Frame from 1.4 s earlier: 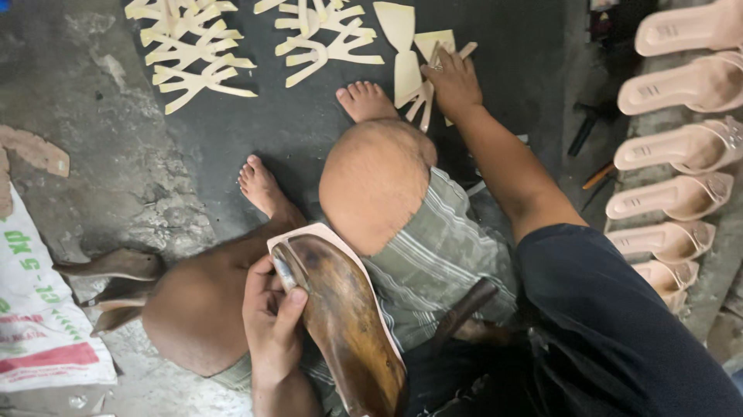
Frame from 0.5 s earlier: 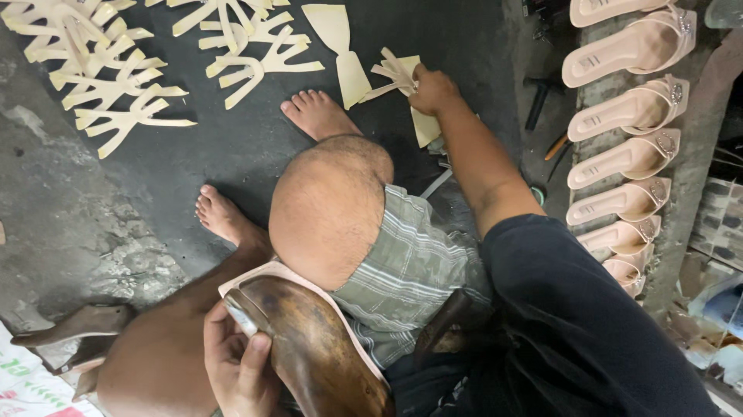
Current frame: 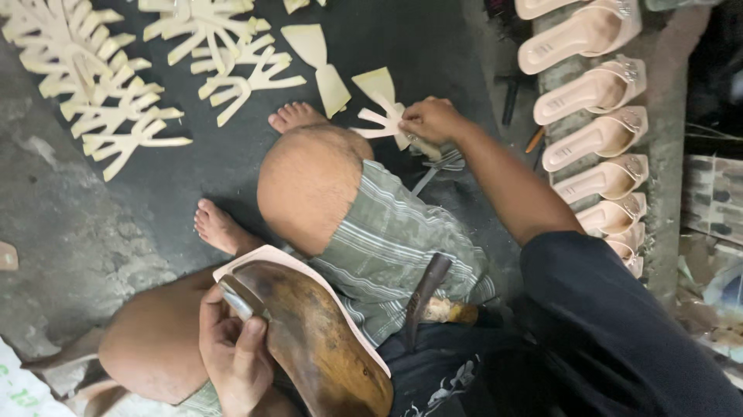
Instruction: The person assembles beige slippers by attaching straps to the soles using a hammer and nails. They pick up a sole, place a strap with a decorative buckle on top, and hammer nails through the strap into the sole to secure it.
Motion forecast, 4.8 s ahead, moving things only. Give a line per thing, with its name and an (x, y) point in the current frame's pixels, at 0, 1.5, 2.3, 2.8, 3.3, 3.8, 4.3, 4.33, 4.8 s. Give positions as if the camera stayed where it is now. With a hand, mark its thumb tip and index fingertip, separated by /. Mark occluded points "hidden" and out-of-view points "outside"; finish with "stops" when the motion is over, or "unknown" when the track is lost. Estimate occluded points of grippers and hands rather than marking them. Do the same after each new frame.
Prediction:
wooden shoe last with beige sole: (311, 338) (357, 366) (376, 346) (360, 367) outside outside (367, 327) (368, 321) (338, 361)
beige strap with rhinestone buckle: (397, 124) (353, 355) (373, 327) (359, 351) outside (363, 409) (361, 307) (361, 301) (335, 339)
left hand: (258, 322)/(233, 280) (302, 397)/(287, 337) (272, 357)/(290, 339) (275, 380)/(279, 352) outside/(289, 401) outside/(298, 398) (278, 346)/(323, 318) (279, 341)/(323, 316) outside/(324, 338)
right hand: (394, 120)/(397, 114) (388, 292)/(387, 278) (405, 261)/(412, 243) (390, 287)/(401, 273) (397, 347)/(399, 324) (385, 326)/(375, 314) (401, 300)/(373, 276) (403, 305)/(377, 278) (415, 309)/(408, 299)

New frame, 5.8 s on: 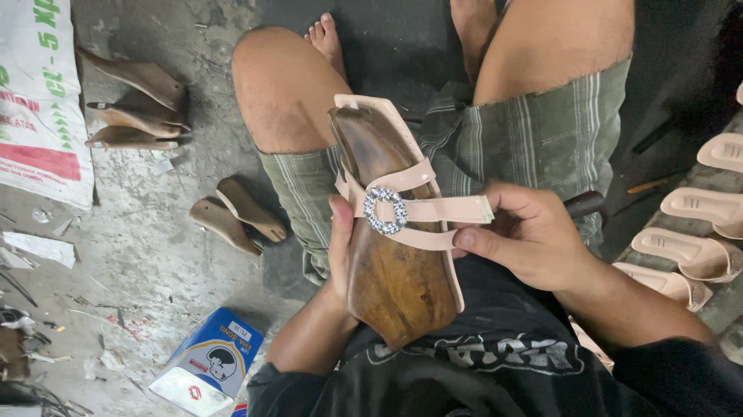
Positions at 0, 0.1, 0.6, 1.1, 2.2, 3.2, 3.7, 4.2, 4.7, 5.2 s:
wooden shoe last with beige sole: (392, 226) (394, 228) (427, 237) (513, 258) (516, 288) (431, 212) (431, 217) (521, 144) (430, 100) (439, 88)
beige strap with rhinestone buckle: (397, 208) (396, 215) (427, 237) (532, 217) (548, 251) (436, 195) (438, 224) (560, 102) (484, 94) (491, 77)
cobbler's hammer with wooden handle: (583, 205) (583, 205) hidden hidden hidden hidden hidden hidden (536, 221) outside
left hand: (327, 199)/(419, 188) (329, 199)/(418, 189) (374, 241)/(437, 223) (458, 231)/(465, 231) (487, 287)/(470, 248) (435, 205)/(434, 130) (403, 226)/(449, 148) (392, 237)/(366, 118) (367, 98)/(317, 59) (364, 83)/(327, 65)
right hand: (468, 238)/(465, 229) (470, 247)/(469, 236) (475, 232)/(444, 175) (537, 106)/(545, 127) (597, 147)/(612, 170) (536, 187)/(531, 159) (497, 228)/(490, 199) (597, 143)/(535, 86) (542, 263)/(571, 226) (656, 226)/(721, 169)

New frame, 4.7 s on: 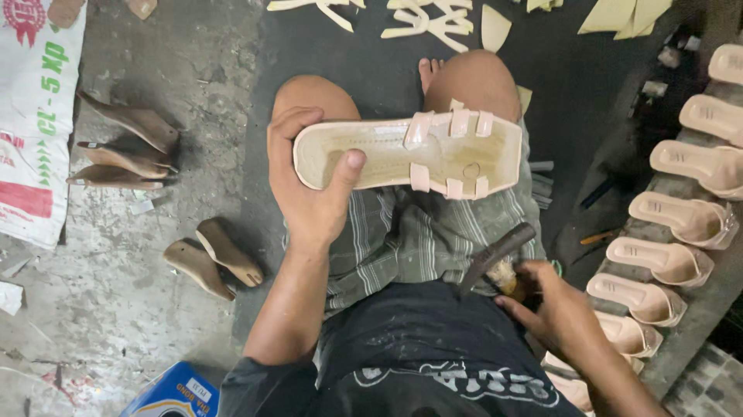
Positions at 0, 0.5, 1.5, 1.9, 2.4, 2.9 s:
wooden shoe last with beige sole: (406, 155) (413, 147) (409, 147) (412, 137) (412, 140) (408, 142)
beige strap with rhinestone buckle: (448, 153) (453, 141) (449, 149) (452, 137) (450, 140) (442, 140)
cobbler's hammer with wooden handle: (499, 264) (692, 240) (500, 155) (499, 184) (597, 256) (581, 221)
left hand: (357, 151)/(318, 120) (354, 140)/(326, 125) (358, 138)/(330, 123) (353, 121)/(327, 106) (348, 120)/(324, 111) (340, 126)/(316, 113)
right hand: (506, 302)/(528, 268) (581, 256)/(615, 211) (521, 205)/(514, 160) (529, 235)/(518, 202) (551, 272)/(572, 245) (556, 258)/(559, 222)

